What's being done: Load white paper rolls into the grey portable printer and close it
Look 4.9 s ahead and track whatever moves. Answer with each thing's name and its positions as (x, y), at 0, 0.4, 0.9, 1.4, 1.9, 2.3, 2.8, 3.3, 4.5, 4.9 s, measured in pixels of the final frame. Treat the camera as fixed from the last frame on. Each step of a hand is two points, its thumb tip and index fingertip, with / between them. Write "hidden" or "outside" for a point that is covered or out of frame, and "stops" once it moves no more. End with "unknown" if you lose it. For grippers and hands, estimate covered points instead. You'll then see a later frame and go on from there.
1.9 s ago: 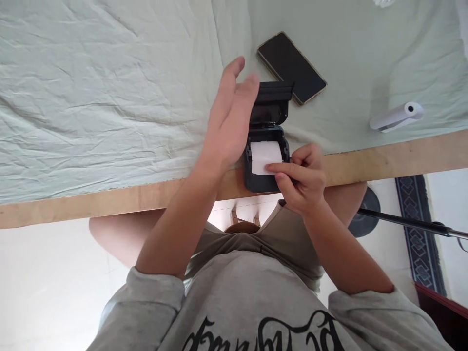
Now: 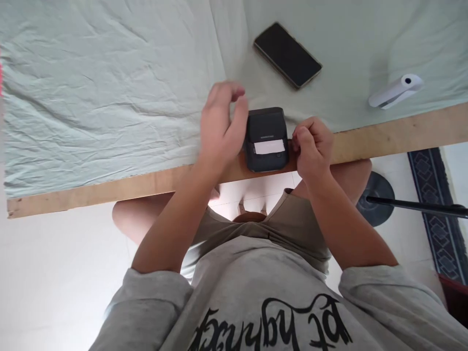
grey portable printer: (267, 139) (264, 138) (263, 135) (263, 136) (262, 139) (263, 139) (263, 137) (259, 137) stops
white paper roll with wide black core: (268, 147) (268, 147) (268, 147) (268, 147) (268, 147) (268, 147) (268, 147) (268, 147) (324, 108) (311, 109)
left hand: (252, 96)/(254, 99) (271, 179)/(247, 130) (269, 174)/(247, 128) (266, 167)/(244, 127) (268, 170)/(245, 133) (270, 176)/(248, 134) (267, 169)/(247, 133) (263, 163)/(246, 135) (246, 159)/(248, 136) (249, 157)/(249, 135)

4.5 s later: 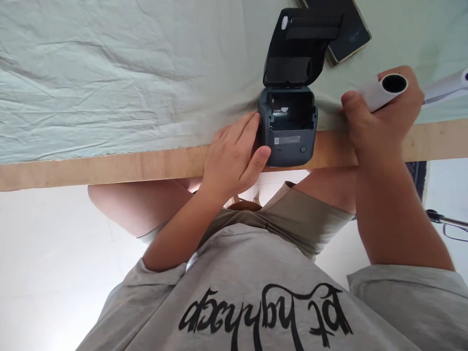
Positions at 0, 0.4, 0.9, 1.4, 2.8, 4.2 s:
white paper roll with wide black core: (380, 93) (359, 93) stops
white paper roll with narrow core: (446, 88) (446, 88) (439, 95) (435, 99) (376, 131) (289, 125)
right hand: (335, 102)/(366, 93) (336, 117)/(367, 74) unknown

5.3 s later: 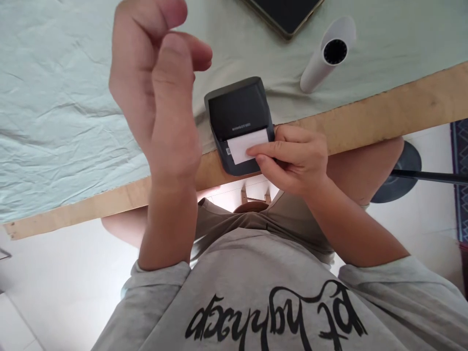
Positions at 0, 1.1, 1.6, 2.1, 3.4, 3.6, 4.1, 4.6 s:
grey portable printer: (239, 125) (247, 160) (246, 165) (244, 124) (240, 122) (237, 118) stops
white paper roll with narrow core: (247, 146) (248, 145) (248, 150) (250, 146) (246, 152) (242, 138) stops
right hand: (259, 154)/(245, 160) (257, 149)/(247, 157) (254, 147)/(245, 155) (273, 138)/(283, 142) (253, 136)/(248, 81) (250, 116)/(245, 68) (257, 100)/(248, 73) (252, 121)/(257, 78)

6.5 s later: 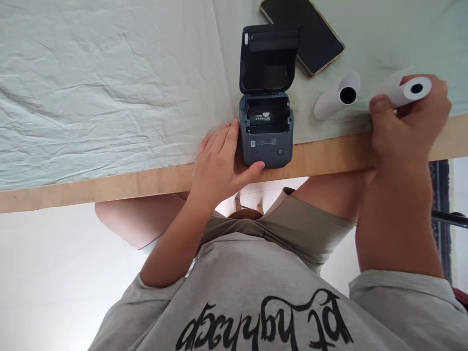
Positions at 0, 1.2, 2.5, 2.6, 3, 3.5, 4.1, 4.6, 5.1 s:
white paper roll with wide black core: (336, 98) (320, 112) (331, 113) (330, 112) (325, 111) (277, 101) (266, 114) (274, 101) (268, 114)

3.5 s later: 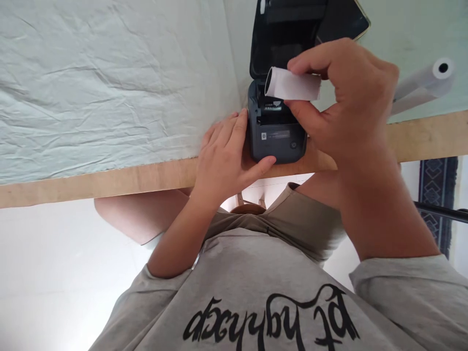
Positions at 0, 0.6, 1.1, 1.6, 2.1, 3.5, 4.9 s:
grey portable printer: (277, 117) (277, 120) (277, 117) (276, 118) (279, 110) (281, 136) (277, 121)
white paper roll with wide black core: (292, 85) (279, 101) (290, 84) (279, 101) (280, 121) (282, 138) (282, 138)
left hand: (277, 160)/(254, 113) (277, 158)/(254, 112) (277, 159)/(254, 113) (277, 161)/(253, 114) (267, 144)/(247, 103) (335, 46)/(316, 63) (278, 167)/(246, 105)
right hand: (297, 102)/(282, 81) (287, 109)/(287, 112) (295, 103)/(285, 79) (286, 108)/(282, 107) (285, 155)/(279, 137) (323, 136)/(313, 149) (304, 129)/(307, 103)

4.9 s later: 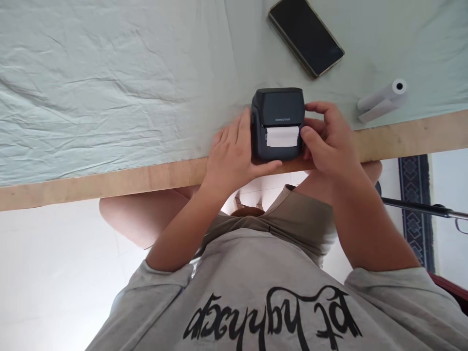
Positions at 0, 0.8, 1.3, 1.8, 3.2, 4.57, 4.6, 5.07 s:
grey portable printer: (278, 124) (277, 121) (277, 120) (277, 117) (278, 116) (276, 114) (277, 113) (282, 113)
white paper roll with wide black core: (282, 137) (281, 120) (311, 84) (348, 99) (333, 99) stops
white paper roll with narrow core: (382, 100) (382, 100) (382, 100) (382, 100) (378, 95) (276, 120) (277, 119) (296, 119)
left hand: (279, 163)/(251, 111) (278, 157)/(257, 114) (278, 158)/(255, 115) (279, 157)/(255, 115) (278, 156)/(255, 114) (277, 150)/(258, 115) (276, 148)/(257, 115) (277, 16)/(258, 23)
right hand: (301, 130)/(302, 109) (281, 113)/(274, 105) (305, 95)/(303, 63) (321, 105)/(340, 99) (374, 112)/(385, 78) (279, 142)/(278, 139) (277, 146)/(277, 140) (288, 149)/(276, 139)

